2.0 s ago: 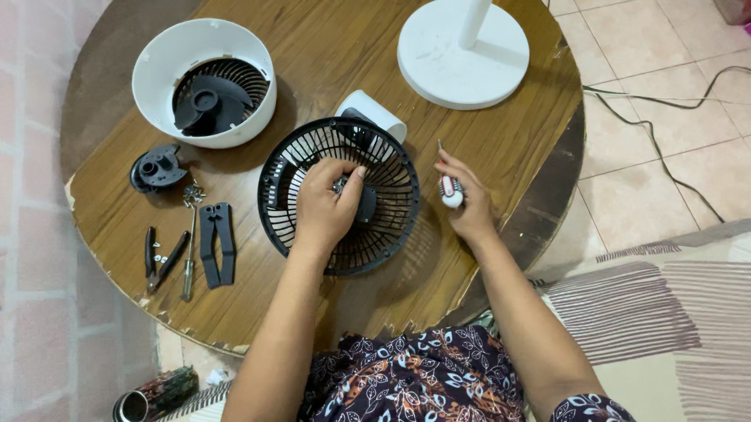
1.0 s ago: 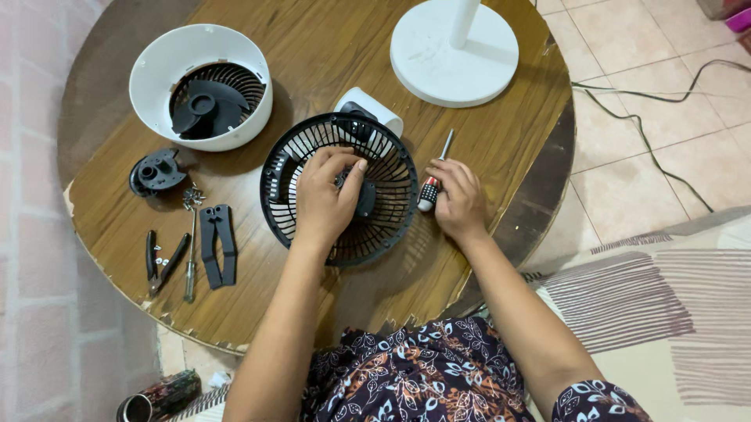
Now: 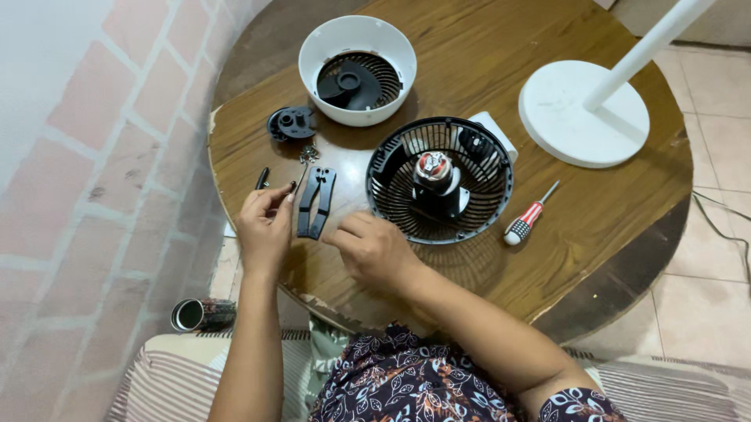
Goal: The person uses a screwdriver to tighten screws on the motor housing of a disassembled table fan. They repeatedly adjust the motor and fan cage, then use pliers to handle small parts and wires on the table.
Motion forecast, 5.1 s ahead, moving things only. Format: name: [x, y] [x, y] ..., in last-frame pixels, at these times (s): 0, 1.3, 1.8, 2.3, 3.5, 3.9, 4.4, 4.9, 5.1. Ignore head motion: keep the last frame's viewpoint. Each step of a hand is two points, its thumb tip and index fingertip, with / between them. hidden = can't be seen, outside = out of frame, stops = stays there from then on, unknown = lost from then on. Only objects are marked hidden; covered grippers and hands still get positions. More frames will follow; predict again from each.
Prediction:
red and white patterned screwdriver: [529, 216] [529, 216] [529, 216] [529, 216] [540, 199] [546, 189] [516, 197] [514, 193] [510, 186]
left hand: [290, 196]/[288, 188] [287, 146]/[291, 139] [296, 180]/[300, 169] [375, 166]/[375, 149] [480, 180]/[480, 148] stops
right hand: [343, 244]/[329, 237] [309, 204]/[313, 176] [313, 215]/[314, 183] [388, 220]/[389, 191] [532, 205]/[556, 193] [554, 203]/[585, 189] [520, 193]/[561, 168] [514, 188]/[556, 163] [499, 185]/[544, 163]

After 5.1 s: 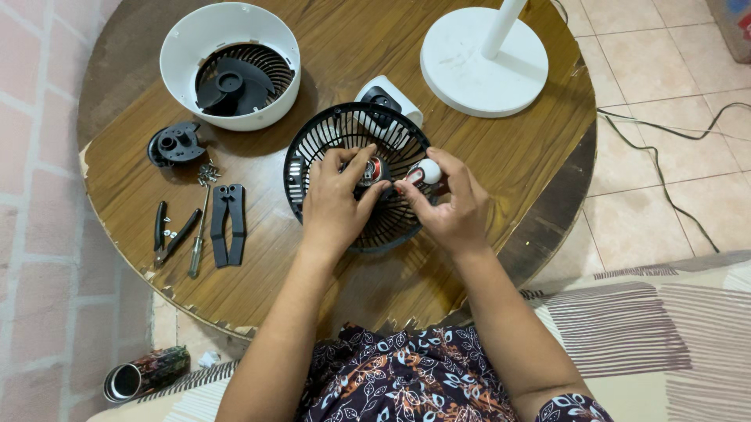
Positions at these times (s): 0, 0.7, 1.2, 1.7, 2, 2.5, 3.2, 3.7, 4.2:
right hand: [399, 184]/[433, 153] [395, 184]/[410, 148] [395, 191]/[416, 152] [399, 187]/[417, 154] [416, 192]/[416, 157] [409, 188]/[426, 154] [411, 190]/[417, 148] [406, 187]/[418, 147] [399, 193]/[412, 157]

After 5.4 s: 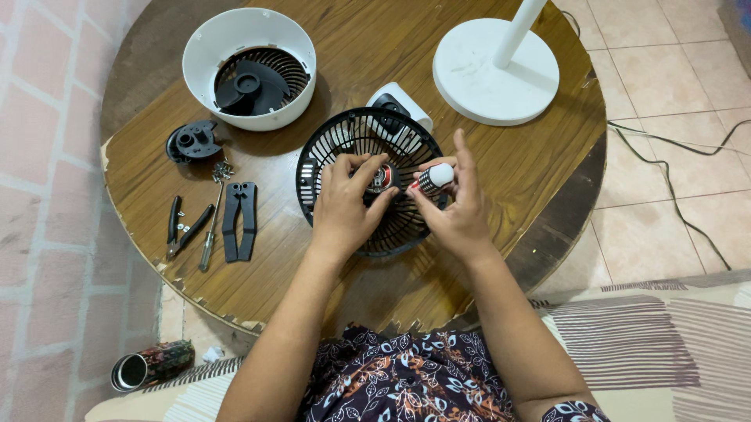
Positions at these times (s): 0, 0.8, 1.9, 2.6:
red and white patterned screwdriver: [429, 179] [430, 181] [422, 173] [426, 164]
left hand: [392, 193]/[384, 157] [389, 193]/[386, 175] [405, 198]/[403, 178] [403, 194]/[402, 177]
right hand: [409, 191]/[458, 128] [416, 196]/[460, 128] [405, 193]/[422, 145] [413, 185]/[423, 147]

